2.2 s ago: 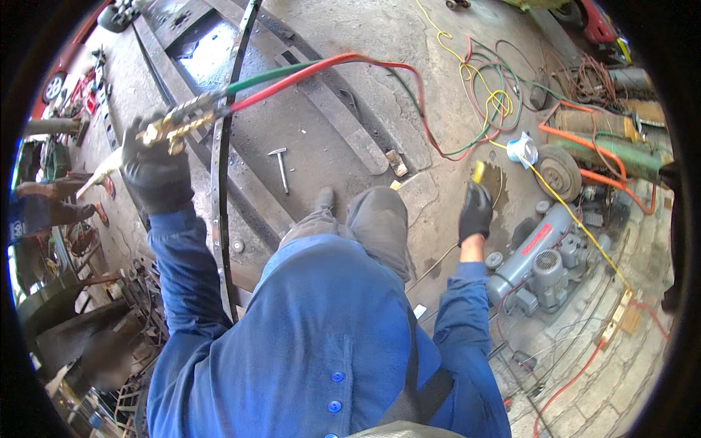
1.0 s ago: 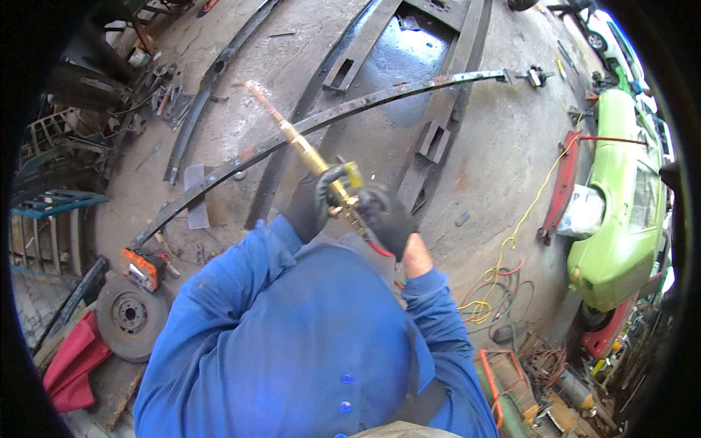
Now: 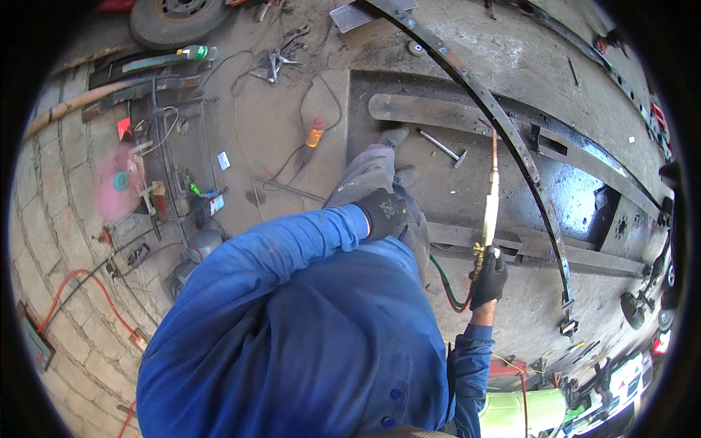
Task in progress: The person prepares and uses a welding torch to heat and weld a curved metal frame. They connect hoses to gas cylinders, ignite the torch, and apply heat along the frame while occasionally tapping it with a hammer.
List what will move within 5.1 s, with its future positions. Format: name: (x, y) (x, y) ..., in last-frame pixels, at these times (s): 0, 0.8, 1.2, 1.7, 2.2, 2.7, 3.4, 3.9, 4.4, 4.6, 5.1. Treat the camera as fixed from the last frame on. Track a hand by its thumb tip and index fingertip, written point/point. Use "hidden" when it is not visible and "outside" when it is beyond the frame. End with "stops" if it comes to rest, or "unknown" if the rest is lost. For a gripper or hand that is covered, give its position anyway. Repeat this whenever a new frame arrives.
brass welding torch: (491, 210) (493, 201) (455, 197) (400, 193) (432, 184) (408, 163) (423, 180) (494, 134) (443, 103) (447, 106) (450, 129)
orange angle grinder: (314, 135) (314, 135) (314, 135) (314, 135) (315, 137) (310, 129) (292, 107) (291, 108) (305, 110) hidden hidden
red and green gas hoses: (449, 293) (440, 290) (434, 270) (425, 218) (371, 205) (431, 203) (432, 207) (417, 184) (445, 194) (450, 200) (447, 221)
left hand: (395, 224)/(395, 218) (363, 222)/(362, 217) (319, 253)/(319, 242) (306, 157)/(297, 151) (317, 152)/(304, 142) (316, 140)/(307, 134) (300, 115)/(288, 108) (282, 130)/(279, 121) (348, 67)/(350, 68) (415, 85)/(421, 91) (435, 114)/(453, 98)
right hand: (491, 248)/(485, 246) (491, 252)/(482, 256) (460, 240)/(457, 241) (405, 223)/(407, 223) (427, 215)/(426, 216) (403, 195)/(412, 190) (407, 215)/(416, 211) (449, 171)/(461, 168) (428, 140)/(431, 139) (432, 141)/(432, 139) (424, 147)/(440, 142)

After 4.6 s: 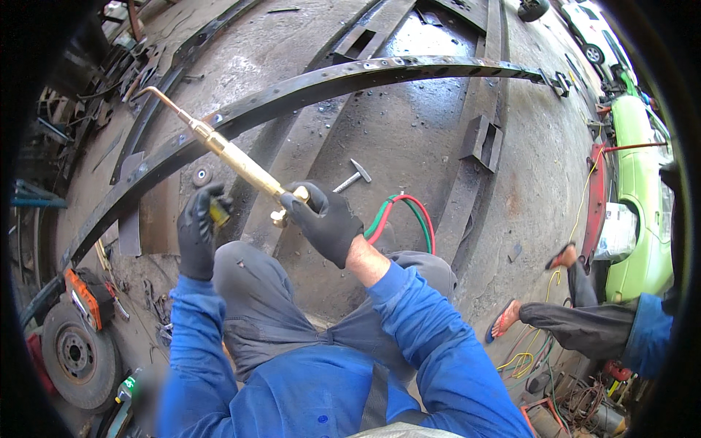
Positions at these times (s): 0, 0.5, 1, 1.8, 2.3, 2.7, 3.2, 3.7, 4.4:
brass welding torch: (233, 157) (268, 160) (284, 135) (318, 117) (306, 117) (306, 113) (273, 146) (261, 197) (260, 206)
yellow lighter: (218, 212) hidden hidden hidden hidden (272, 164) (210, 160) (195, 168) (214, 182)
red and green gas hoses: (405, 200) (439, 215) (444, 240) (444, 254) (447, 223) (442, 212) (426, 208) (387, 216) (376, 225)
left hand: (200, 198)/(218, 193) (258, 182)/(240, 147) (243, 126)/(245, 106) (283, 103)/(286, 82) (283, 124)/(297, 137) (264, 144)/(277, 139) (211, 151)/(200, 134) (193, 160)/(194, 149) (231, 175)/(226, 173)
right hand: (286, 201)/(289, 200) (290, 220)/(298, 188) (268, 208)/(269, 184) (282, 186)/(286, 164) (289, 194)/(295, 171) (302, 198)/(307, 170) (297, 222)/(298, 201) (298, 263)/(293, 242) (296, 270)/(295, 245)

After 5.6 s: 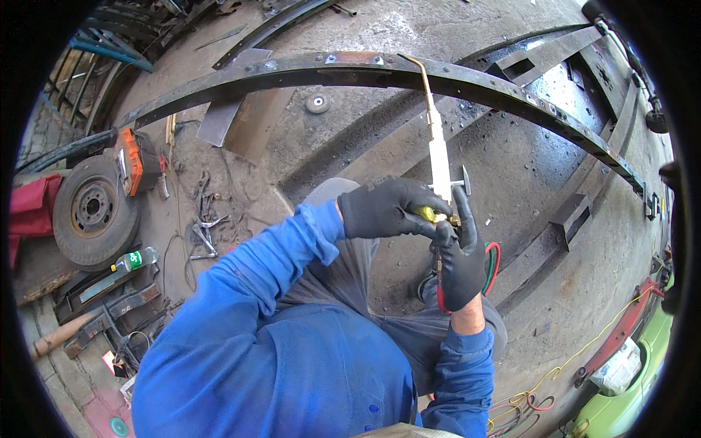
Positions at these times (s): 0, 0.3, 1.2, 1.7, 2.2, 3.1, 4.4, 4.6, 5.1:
brass welding torch: (438, 155) (447, 156) (424, 170) (420, 171) (419, 169) (426, 156) (445, 158) (431, 160) (413, 155)
yellow lighter: (428, 214) (364, 107) (351, 80) (345, 85) hidden hidden hidden hidden hidden
red and green gas hoses: (494, 251) (499, 249) (498, 247) (503, 247) (507, 248) (521, 275) (490, 255) (483, 254) (477, 248)
left hand: (430, 236)/(444, 210) (378, 119)/(381, 111) (356, 78)/(360, 75) (350, 75)/(358, 74) (338, 65)/(352, 72) (425, 167)/(425, 171) (432, 166)/(436, 167) (420, 157)/(430, 160) (417, 159)/(420, 163)
right hand: (437, 223)/(457, 193) (430, 239)/(445, 214) (422, 262)/(428, 234) (427, 264)/(427, 236) (426, 260)/(424, 233) (424, 219)/(428, 202) (452, 232)/(444, 224) (436, 233)/(432, 225) (419, 228)/(415, 225)

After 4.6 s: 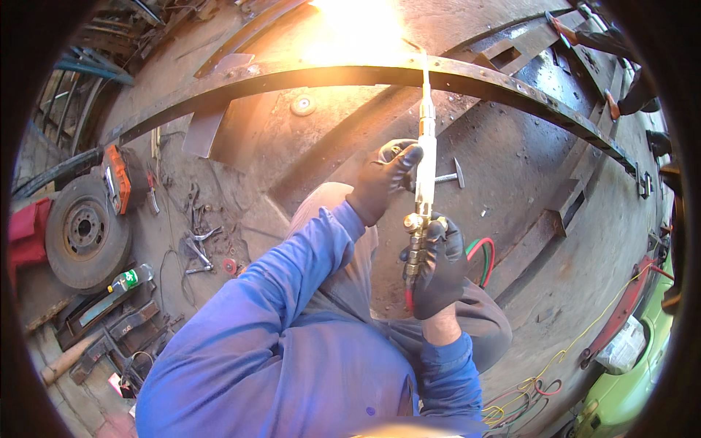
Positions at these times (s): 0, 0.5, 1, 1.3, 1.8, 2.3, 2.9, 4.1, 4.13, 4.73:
brass welding torch: (426, 153) (407, 149) (402, 148) stops
left hand: (415, 150)/(424, 153) (411, 153)/(413, 157) (407, 152)/(405, 158) stops
right hand: (436, 226)/(430, 218) (418, 222)/(413, 219) (420, 219)/(411, 221) (420, 218)/(412, 219) stops

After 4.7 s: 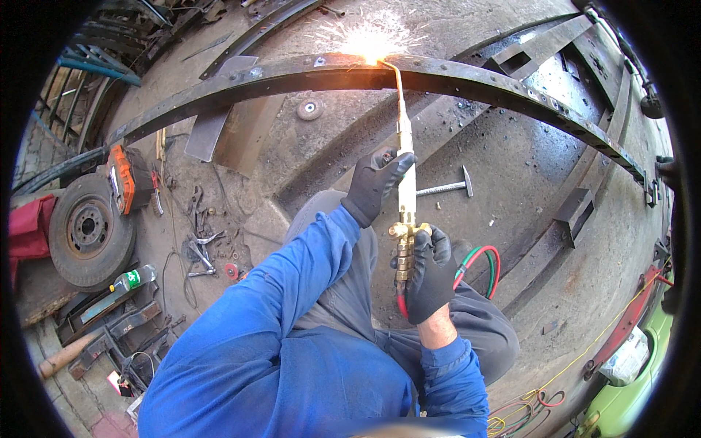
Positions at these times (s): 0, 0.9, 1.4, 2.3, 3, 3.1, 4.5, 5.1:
right hand: (423, 231)/(416, 229) (425, 230)/(417, 227) (421, 231)/(416, 231) (421, 232)/(416, 233) (423, 233)/(416, 231) (424, 233)/(417, 231) (415, 234)/(415, 233) (414, 246)/(436, 226)

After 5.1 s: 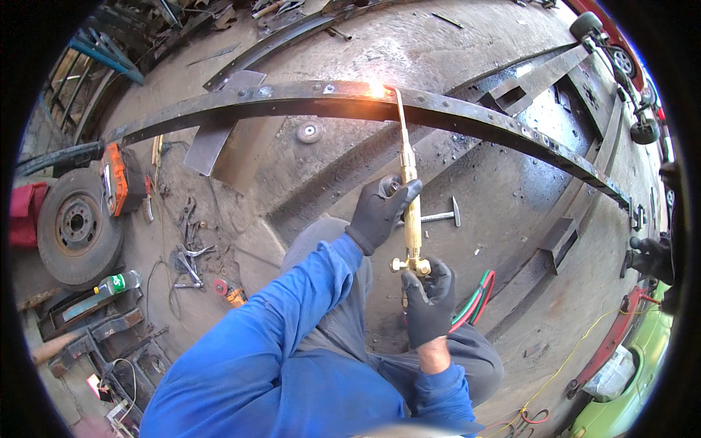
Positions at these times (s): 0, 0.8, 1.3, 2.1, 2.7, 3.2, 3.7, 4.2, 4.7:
brass welding torch: (410, 181) (406, 185) (403, 186) (401, 185) (401, 186) stops
red and green gas hoses: (485, 285) (517, 312) (514, 305) (506, 303) (506, 303) (503, 302) stops
left hand: (416, 184)/(413, 198) (412, 178)/(412, 197) (408, 180)/(410, 195) (406, 179)/(408, 197) stops
right hand: (407, 274)/(428, 256) (441, 286)/(446, 241) (439, 283)/(421, 251) (416, 278)/(417, 254) (415, 274)/(415, 254) (411, 275)/(412, 254) (409, 275)/(409, 252) (407, 276)/(408, 254) (404, 280)/(405, 258)

